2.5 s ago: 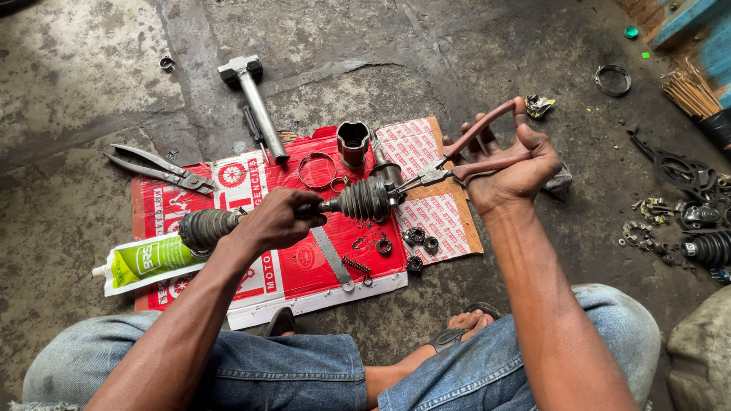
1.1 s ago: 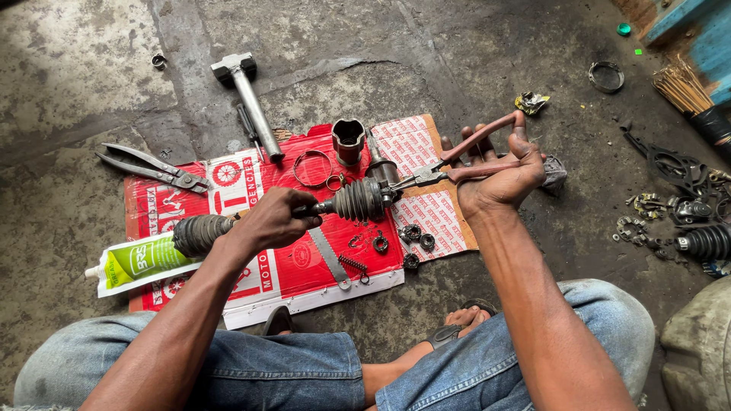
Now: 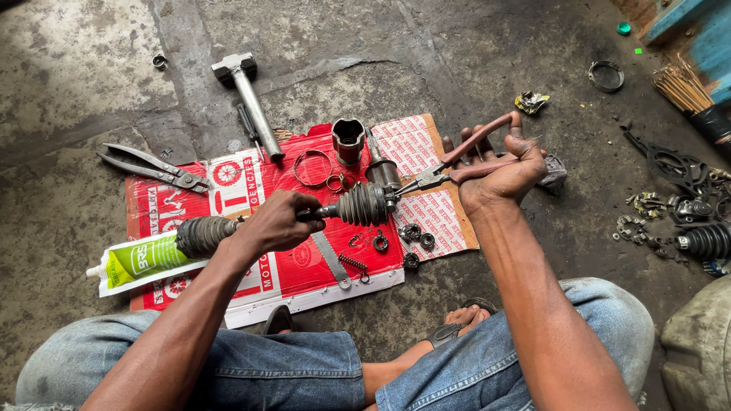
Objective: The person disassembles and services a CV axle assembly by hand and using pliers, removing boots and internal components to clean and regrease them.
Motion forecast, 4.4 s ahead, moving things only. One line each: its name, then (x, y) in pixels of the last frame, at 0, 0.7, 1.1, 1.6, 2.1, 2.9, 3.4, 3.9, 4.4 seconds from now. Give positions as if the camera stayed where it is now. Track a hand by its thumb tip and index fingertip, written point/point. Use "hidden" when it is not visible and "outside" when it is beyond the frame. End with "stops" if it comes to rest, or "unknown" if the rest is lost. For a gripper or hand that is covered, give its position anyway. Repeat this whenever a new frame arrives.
right hand: (513, 142)/(516, 110) (510, 147)/(521, 127) (506, 141)/(504, 116) (519, 139)/(516, 109) (523, 138)/(518, 103) stops

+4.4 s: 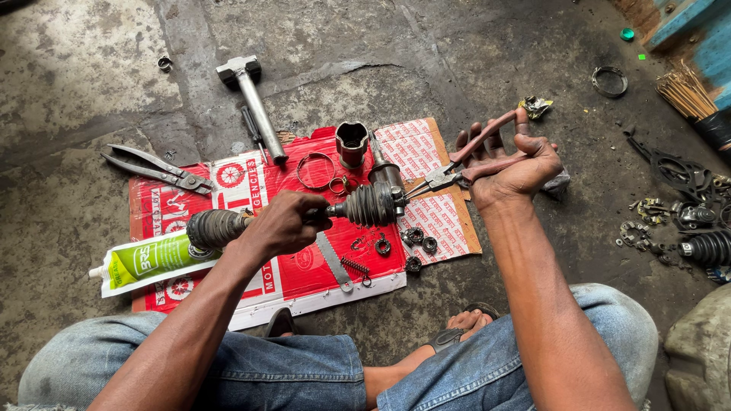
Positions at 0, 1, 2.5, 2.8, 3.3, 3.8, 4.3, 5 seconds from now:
CV axle shaft: (295, 216) (296, 220) (379, 218) (398, 211) (418, 208) stops
red-handled circlip pliers: (464, 167) (465, 168) (554, 77) (589, 61) (623, 45) (619, 52) (624, 66) (618, 61)
left hand: (320, 225)/(324, 213) (326, 228)/(326, 217) (402, 223)/(406, 210) (429, 213)/(425, 210) (466, 217)/(452, 197) (461, 216)/(444, 193) stops
right hand: (524, 140)/(520, 108) (522, 148)/(529, 111) outside outside outside outside outside outside

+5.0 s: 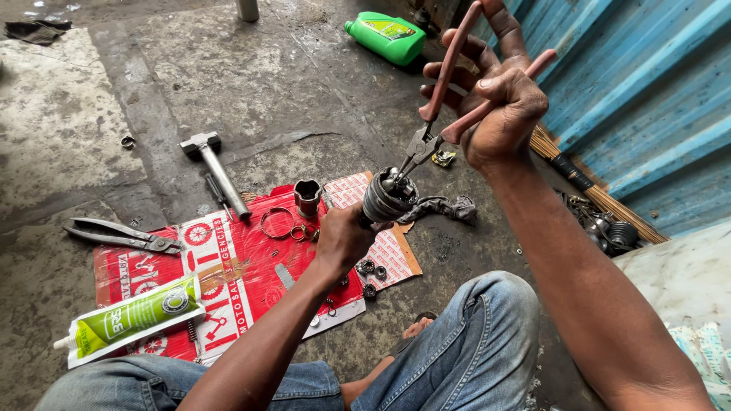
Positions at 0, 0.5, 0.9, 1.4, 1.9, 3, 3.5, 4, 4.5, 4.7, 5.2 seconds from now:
CV axle shaft: (359, 223) (360, 220) (363, 221) (362, 222) (362, 221) (364, 224) (361, 223) (360, 227) (333, 223) (329, 225) (327, 226)
red-handled circlip pliers: (443, 116) (434, 116) (439, 115) (440, 115) (438, 113) (440, 121) (440, 119) (468, 119) (399, 214) (403, 227) (419, 226)
left hand: (391, 221)/(379, 210) (392, 221)/(380, 209) (394, 223)/(378, 215) (393, 222)/(379, 211) (393, 222)/(381, 211) (393, 226)/(378, 215) (392, 223)/(382, 214) (391, 227)/(381, 221) (364, 214)/(365, 207) (363, 217)/(361, 211) (354, 218)/(363, 208)
right hand: (490, 84)/outside (478, 102)/outside (479, 93)/outside (479, 97)/outside (478, 91)/outside (473, 110)/outside (472, 105)/outside (494, 92)/(512, 2) (419, 183)/(406, 192) (426, 204)/(416, 212) (437, 211)/(428, 219)

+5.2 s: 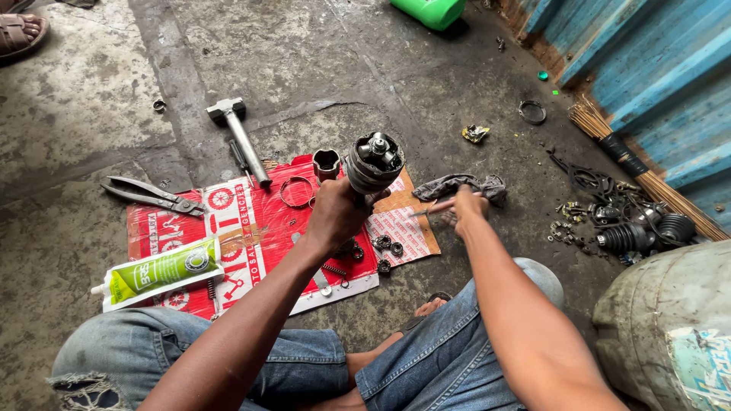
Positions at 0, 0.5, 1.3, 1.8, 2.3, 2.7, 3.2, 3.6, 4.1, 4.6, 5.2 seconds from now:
CV axle shaft: (346, 200) (345, 200) (355, 201) (282, 239) (278, 239) (275, 240) (275, 234) (280, 232) (280, 237) (276, 226) (265, 229)
red-handled circlip pliers: (445, 205) (435, 214) (454, 234) (456, 225) stops
grey ribbed rubber boot: hidden hidden hidden (206, 240) (197, 249) (192, 251) (186, 242) (187, 244) (212, 233) (182, 231) (181, 225)
metal tripod spider joint: hidden hidden hidden hidden hidden hidden hidden hidden (184, 233) (150, 232) (150, 225)
left hand: (375, 193)/(385, 183) (382, 194)/(376, 185) (377, 186)/(378, 185) (321, 237)/(321, 227) (309, 244)/(301, 243) (302, 246)/(306, 248) (303, 239)/(298, 243) (311, 234)/(292, 240) (308, 246)/(306, 246) (286, 224)/(283, 231) (275, 230)/(278, 238)
right hand: (465, 191)/(455, 199) (444, 197)/(457, 201) (435, 245)/(428, 236) (404, 219)/(407, 191) (367, 247)/(356, 213) (360, 250)/(353, 215) (377, 241)/(369, 210) (389, 233)/(384, 207) (367, 250)/(361, 218) (390, 238)/(387, 213) (380, 239)/(368, 195)

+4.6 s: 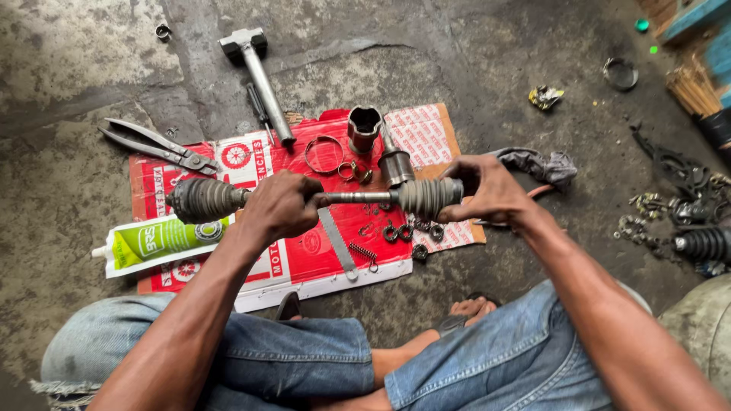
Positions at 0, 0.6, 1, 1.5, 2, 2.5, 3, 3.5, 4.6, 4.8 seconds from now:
CV axle shaft: (308, 199) (296, 200) (303, 204) (300, 199) (301, 201) (292, 166) (274, 188) (286, 188) (281, 185) (262, 181)
grey ribbed rubber boot: (206, 200) (204, 192) (218, 199) (217, 202) (220, 206) (258, 251) (352, 202) (367, 201) (360, 197) (339, 191)
metal tripod spider joint: (171, 200) (171, 191) (187, 198) (187, 203) (190, 207) (301, 206) (387, 206) (401, 207) (396, 204) (420, 192)
small metal boot clamp: hidden hidden hidden hidden hidden hidden (317, 195) (338, 197) (329, 194) (309, 187)
left hand: (319, 196)/(316, 204) (307, 202)/(309, 211) (317, 208)/(319, 213) (322, 197)/(319, 201) (333, 199)/(322, 202) (305, 142)/(309, 166) (251, 148)/(248, 171) (281, 151)/(271, 168) (273, 151)/(260, 167) (248, 149)/(248, 154)
right hand: (439, 223)/(436, 192) (427, 225)/(416, 170) (410, 238)/(404, 170) (409, 208)/(413, 188) (414, 205)/(424, 190) (429, 192)/(436, 157) (386, 241)/(388, 177) (389, 230)/(382, 175) (393, 225)/(387, 200) (409, 210)/(404, 187)

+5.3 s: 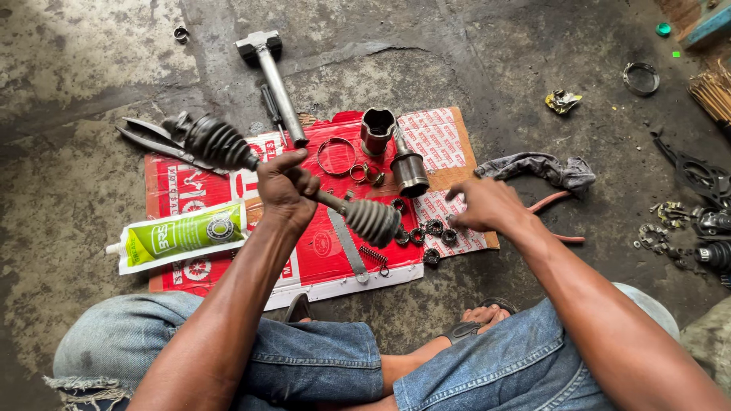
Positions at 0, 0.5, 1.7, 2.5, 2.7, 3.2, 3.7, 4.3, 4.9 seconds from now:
CV axle shaft: (294, 183) (323, 193) (347, 168) (324, 154) (326, 163) (335, 177) (326, 182) (317, 163) (334, 177)
grey ribbed rubber boot: (372, 221) (404, 246) (434, 181) (410, 169) (399, 201) (393, 258) (415, 247) (422, 173) (414, 237)
metal tripod spider joint: (448, 200) (463, 206) (463, 206) (463, 206) (463, 206) (463, 206) (463, 206) (463, 206) hidden
small metal boot clamp: (346, 208) (385, 224) (393, 178) (383, 206) (381, 213) (374, 230) (384, 220) (391, 177) (392, 213)
left hand: (301, 150)/(288, 163) (343, 164)/(323, 182) (320, 138)/(316, 161) (332, 120)/(329, 136) (341, 134)/(334, 144) (363, 157)/(354, 166) (333, 147)/(308, 167) (311, 130)/(305, 157) (360, 157)/(346, 176)
right hand: (451, 221)/(448, 196) (382, 236)/(394, 215) (409, 194)/(408, 208) (397, 203)/(397, 195) (386, 218)/(394, 181) (392, 226)/(394, 217) (415, 210)/(409, 208) (404, 193)/(395, 209) (396, 198)/(405, 207)

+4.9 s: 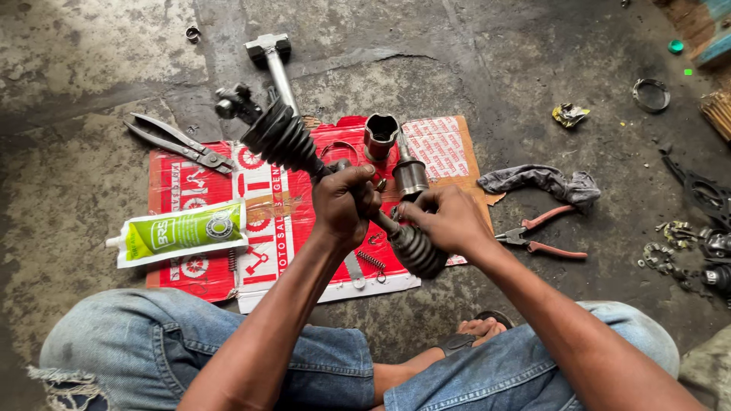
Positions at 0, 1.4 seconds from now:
CV axle shaft: (340, 186) (284, 186)
grey ribbed rubber boot: (418, 251) (446, 242)
small metal boot clamp: (396, 225) (375, 241)
left hand: (367, 167)/(352, 186) (279, 153)/(275, 166)
right hand: (402, 210)/(410, 220) (452, 262)/(438, 235)

